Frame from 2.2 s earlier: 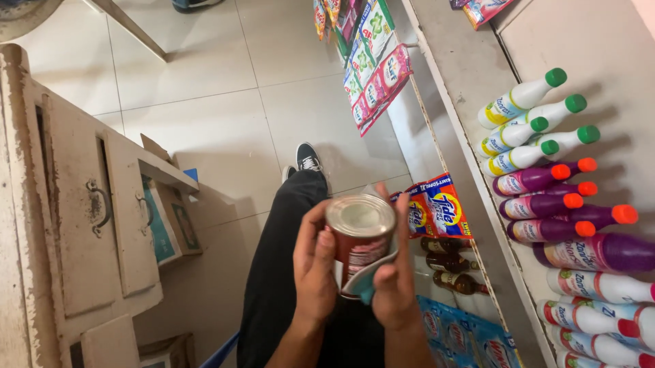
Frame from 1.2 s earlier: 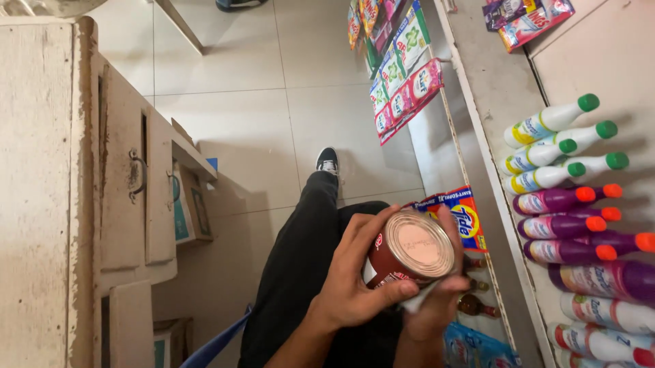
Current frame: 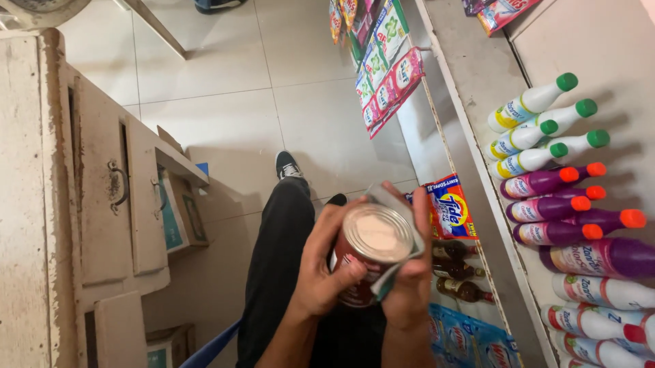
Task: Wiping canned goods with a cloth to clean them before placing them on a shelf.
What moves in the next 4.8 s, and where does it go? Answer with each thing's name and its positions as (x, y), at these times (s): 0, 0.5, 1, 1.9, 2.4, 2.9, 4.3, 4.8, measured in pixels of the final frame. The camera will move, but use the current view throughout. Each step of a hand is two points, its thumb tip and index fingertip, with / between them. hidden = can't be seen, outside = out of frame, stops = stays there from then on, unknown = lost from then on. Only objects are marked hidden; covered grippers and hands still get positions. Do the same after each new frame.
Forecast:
brown-labeled Alpine milk can: (369, 250) (359, 241) (352, 239) (348, 236) (331, 218) (351, 225) (354, 232) (360, 240)
gray and blue cloth: (401, 250) (379, 263) (360, 279) (359, 271) (343, 253) (363, 253) (368, 255) (366, 268)
left hand: (364, 270)/(364, 203) (352, 257)/(351, 196) (343, 256)/(343, 198) (338, 247)/(341, 196) (321, 228)/(324, 185) (349, 245)/(338, 189) (362, 255)/(342, 189) (316, 247)/(346, 199)
right hand: (416, 270)/(417, 192) (397, 257)/(394, 187) (381, 263)/(389, 194) (375, 254)/(381, 202) (356, 233)/(358, 188) (394, 232)/(375, 178) (399, 243)/(397, 181) (372, 271)/(383, 207)

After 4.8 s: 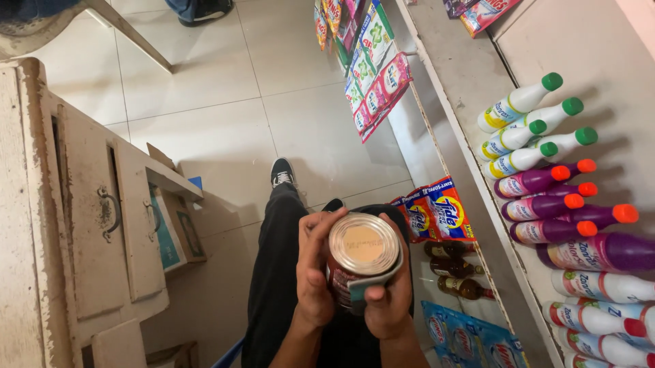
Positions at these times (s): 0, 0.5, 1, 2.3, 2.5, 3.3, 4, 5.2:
brown-labeled Alpine milk can: (362, 258) (367, 242) (372, 241) (344, 237) (338, 233) (339, 226) (349, 233) (342, 242)
gray and blue cloth: (370, 286) (399, 263) (414, 254) (370, 234) (359, 243) (368, 250) (378, 251) (371, 254)
left hand: (318, 270)/(346, 215) (354, 268)/(343, 207) (377, 278)/(359, 208) (366, 263)/(343, 208) (357, 258)/(332, 206) (354, 252)/(325, 201) (355, 258)/(330, 198) (341, 255)/(331, 194)
right hand: (377, 291)/(384, 220) (393, 275)/(403, 211) (406, 268)/(405, 240) (369, 244)/(361, 208) (352, 263)/(339, 219) (371, 266)/(361, 219) (382, 268)/(391, 210) (382, 271)/(376, 204)

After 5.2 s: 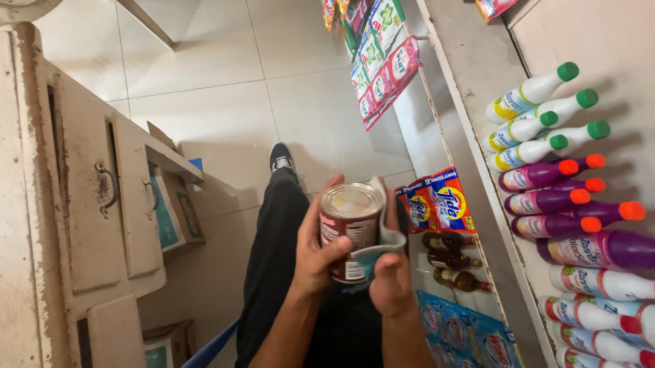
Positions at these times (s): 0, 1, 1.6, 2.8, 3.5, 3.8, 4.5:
brown-labeled Alpine milk can: (350, 230) (339, 223) (349, 220) (324, 213) (318, 217) (317, 203) (306, 156)
gray and blue cloth: (381, 243) (383, 252) (398, 236) (379, 260) (369, 262) (374, 261) (348, 182)
left hand: (349, 243)/(339, 180) (304, 218)/(316, 178) (351, 252)/(308, 185) (320, 228)/(293, 185) (311, 238)/(286, 183) (311, 222)/(284, 173) (305, 170)/(274, 130)
right hand: (393, 260)/(387, 192) (396, 275)/(376, 201) (407, 258)/(378, 242) (406, 279)/(378, 253) (391, 280)/(368, 218) (398, 283)/(372, 274) (360, 190)/(337, 163)

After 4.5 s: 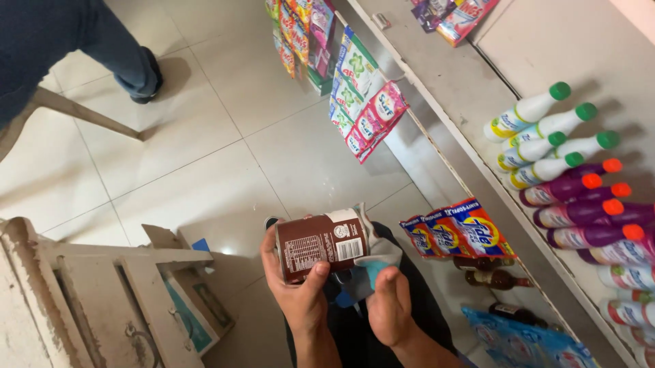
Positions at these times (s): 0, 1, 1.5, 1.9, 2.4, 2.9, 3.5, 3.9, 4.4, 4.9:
brown-labeled Alpine milk can: (321, 244) (335, 293) (352, 280) (329, 293) (298, 345) (311, 342) (351, 339) (390, 303) (392, 305) (396, 307)
gray and blue cloth: (375, 260) (399, 331) (423, 337) (382, 326) (354, 360) outside (393, 337) (427, 329) (436, 312) (432, 305)
left hand: (326, 264)/(278, 224) (335, 312)/(291, 271) (353, 299)/(302, 264) (357, 305)/(290, 278) (343, 350)/(245, 318) (329, 361)/(278, 307) (338, 349)/(321, 287) (359, 299)/(359, 262) (379, 303)/(371, 267) (367, 302)/(370, 265)
right hand: (392, 269)/(355, 238) (418, 340)/(384, 283) (459, 364)/(406, 275) (389, 354)/(378, 279) outside/(326, 304) outside/(332, 329) (403, 343)/(351, 281) (449, 352)/(416, 267) (459, 331)/(418, 254) (443, 317)/(413, 253)

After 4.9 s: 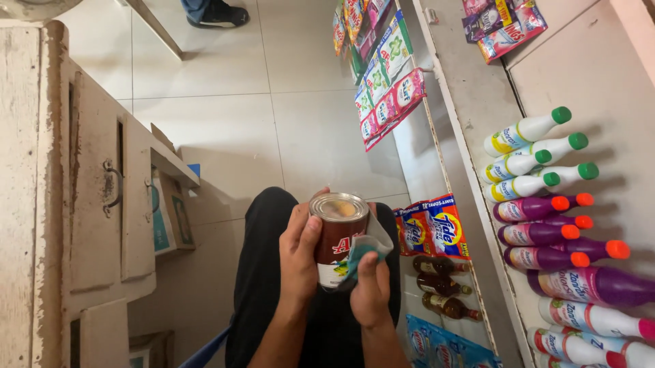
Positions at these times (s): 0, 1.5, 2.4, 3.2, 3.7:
left hand: (318, 221)/(331, 201) (328, 229)/(327, 199) (350, 238)/(329, 193) (343, 231)/(338, 199) (344, 231)/(338, 198)
right hand: (372, 252)/(370, 209) (385, 261)/(364, 247) (385, 260)/(376, 206) (389, 249)/(373, 203) (390, 251)/(375, 206)

